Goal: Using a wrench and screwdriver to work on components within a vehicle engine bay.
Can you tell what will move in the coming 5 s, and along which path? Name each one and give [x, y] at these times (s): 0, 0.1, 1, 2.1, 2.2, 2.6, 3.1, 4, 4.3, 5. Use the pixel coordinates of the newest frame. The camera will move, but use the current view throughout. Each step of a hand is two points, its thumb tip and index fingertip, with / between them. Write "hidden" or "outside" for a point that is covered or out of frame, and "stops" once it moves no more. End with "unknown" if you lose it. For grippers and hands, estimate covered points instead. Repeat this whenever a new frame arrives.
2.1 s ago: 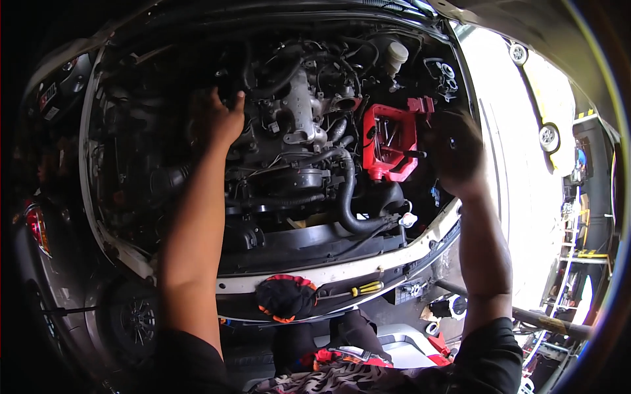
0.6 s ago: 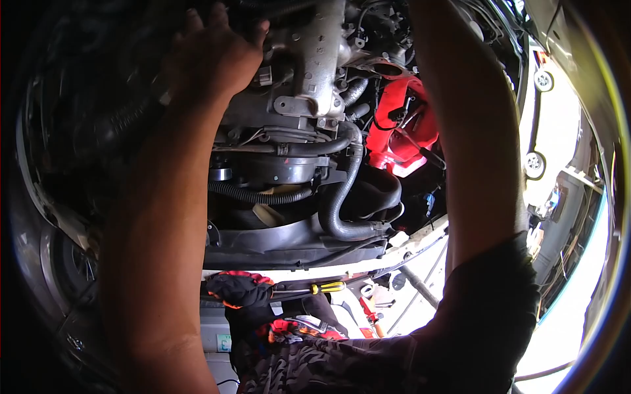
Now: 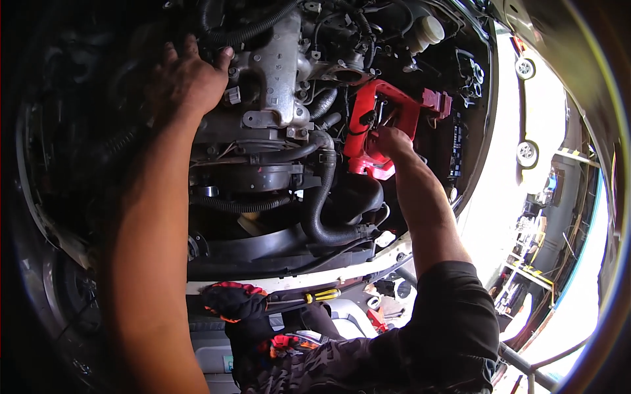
ratchet wrench with black grip: [396, 146] [392, 139] [376, 235] hidden hidden hidden hidden hidden hidden hidden
small chrome socket: hidden hidden [358, 218] [206, 42] [206, 43] [208, 43] [208, 43] hidden hidden [207, 39]
left hand: [225, 49]/[185, 34] [224, 49]/[185, 35] [358, 220]/[366, 228] [203, 47]/[192, 47] [203, 46]/[192, 48] [205, 49]/[193, 49] [206, 49]/[194, 49] [198, 44]/[187, 42] [199, 46]/[189, 43] [207, 45]/[194, 46]
right hand: [375, 137]/[382, 132] [384, 137]/[387, 132] [369, 230]/[372, 191] outside outside outside outside outside outside outside

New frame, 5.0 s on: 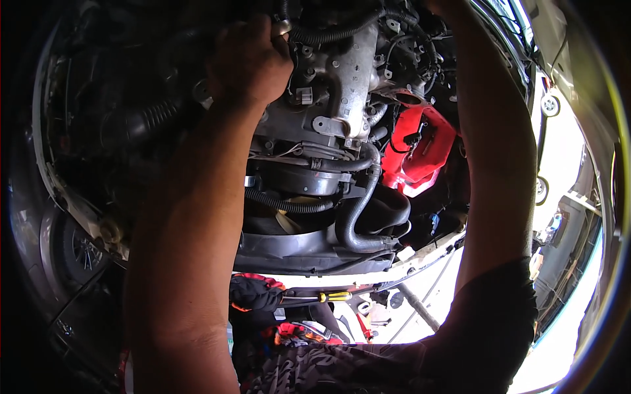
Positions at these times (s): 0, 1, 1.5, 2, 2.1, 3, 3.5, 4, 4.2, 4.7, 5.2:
small chrome socket: [282, 28] [280, 29] [281, 29] [281, 28] [281, 29] [275, 27] [278, 31] [290, 34] [292, 33] [296, 33] [299, 34]
right hand: outside outside outside outside outside [462, 100]/[461, 98] [450, 109]/[444, 107] outside outside outside outside

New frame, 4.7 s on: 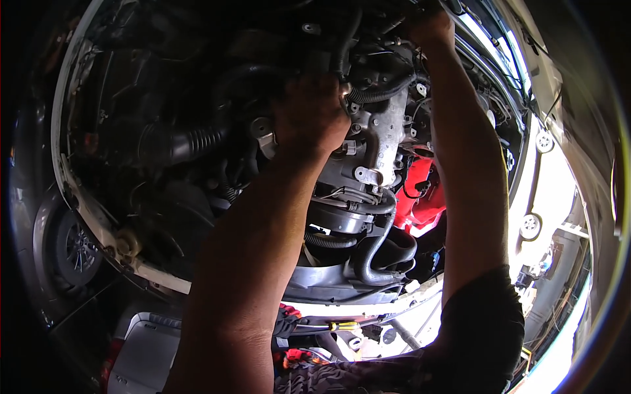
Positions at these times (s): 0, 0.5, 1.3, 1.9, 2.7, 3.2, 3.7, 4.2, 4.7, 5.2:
right hand: [413, 3]/[421, 8] [417, 15]/[417, 9] [415, 10]/[417, 8] [419, 5]/[415, 6] [406, 12]/[408, 10] [410, 7]/[408, 6] [414, 7]/[410, 10] [412, 9]/[407, 11] [411, 7]/[414, 11] [421, 13]/[416, 11]

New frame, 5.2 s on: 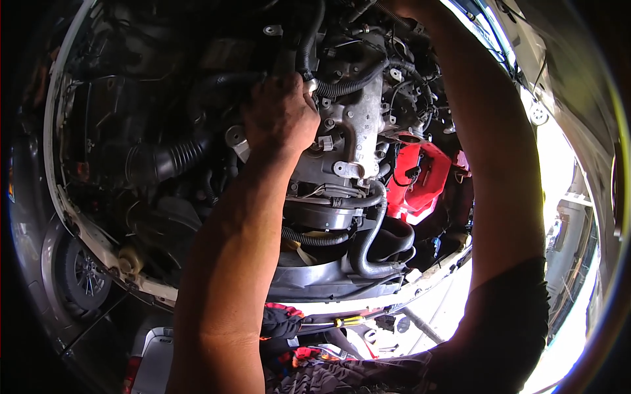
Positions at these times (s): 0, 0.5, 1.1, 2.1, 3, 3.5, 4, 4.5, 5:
right hand: outside outside outside outside outside outside [360, 2]/outside [340, 21]/[338, 18] [351, 27]/[339, 18]

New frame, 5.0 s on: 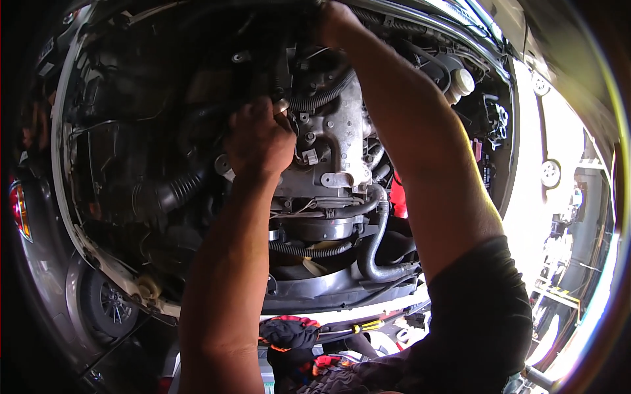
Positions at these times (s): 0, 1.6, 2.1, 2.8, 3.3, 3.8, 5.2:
ratchet wrench with black grip: hidden [301, 25] [303, 19] [448, 114] [433, 167] [424, 172] [374, 254]
small chrome socket: [281, 105] [286, 104] [287, 103] [277, 101] [263, 98] [266, 100] hidden
left hand: [279, 110]/[264, 108] [281, 110]/[268, 108] [282, 111]/[270, 106] [275, 109]/[261, 106] [270, 104]/[253, 94] [271, 104]/[258, 99] [349, 257]/[339, 245]
right hand: [323, 34]/[310, 27] [329, 36]/[326, 32] [324, 30]/[328, 31] [437, 129]/[437, 124] [425, 173]/[426, 175] [419, 164]/[424, 160] [376, 273]/[370, 267]

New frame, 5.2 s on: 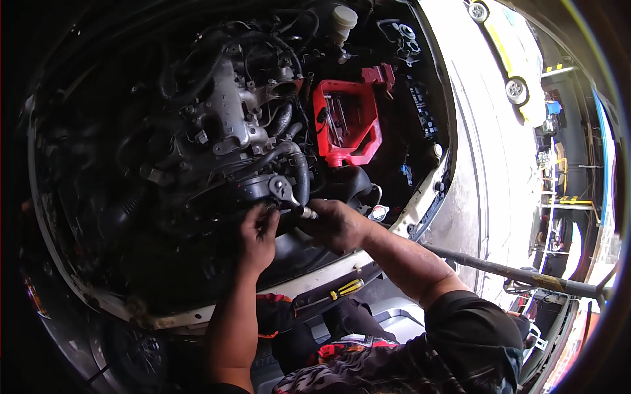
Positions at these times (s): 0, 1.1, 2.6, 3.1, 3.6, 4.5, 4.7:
black and red rag: [274, 313] [274, 313] [274, 313] [262, 315] [263, 312] [216, 125] [215, 124]
large silver open-end wrench: hidden hidden hidden hidden [190, 308] [180, 294] [146, 259]
ratchet wrench with black grip: [299, 206] [340, 114] hidden hidden hidden hidden hidden
left hand: [276, 216]/[268, 210] [260, 259]/[240, 249] [264, 251]/[232, 239] [206, 300]/[206, 291] [205, 301]/[210, 289] [176, 280]/[177, 263] [144, 240]/[144, 227]
right hand: [309, 225]/[301, 220] [335, 122]/[338, 119] [351, 194]/[344, 196] [282, 308]/[266, 303] [275, 305]/[268, 303] [220, 128]/[216, 101] [208, 118]/[212, 92]

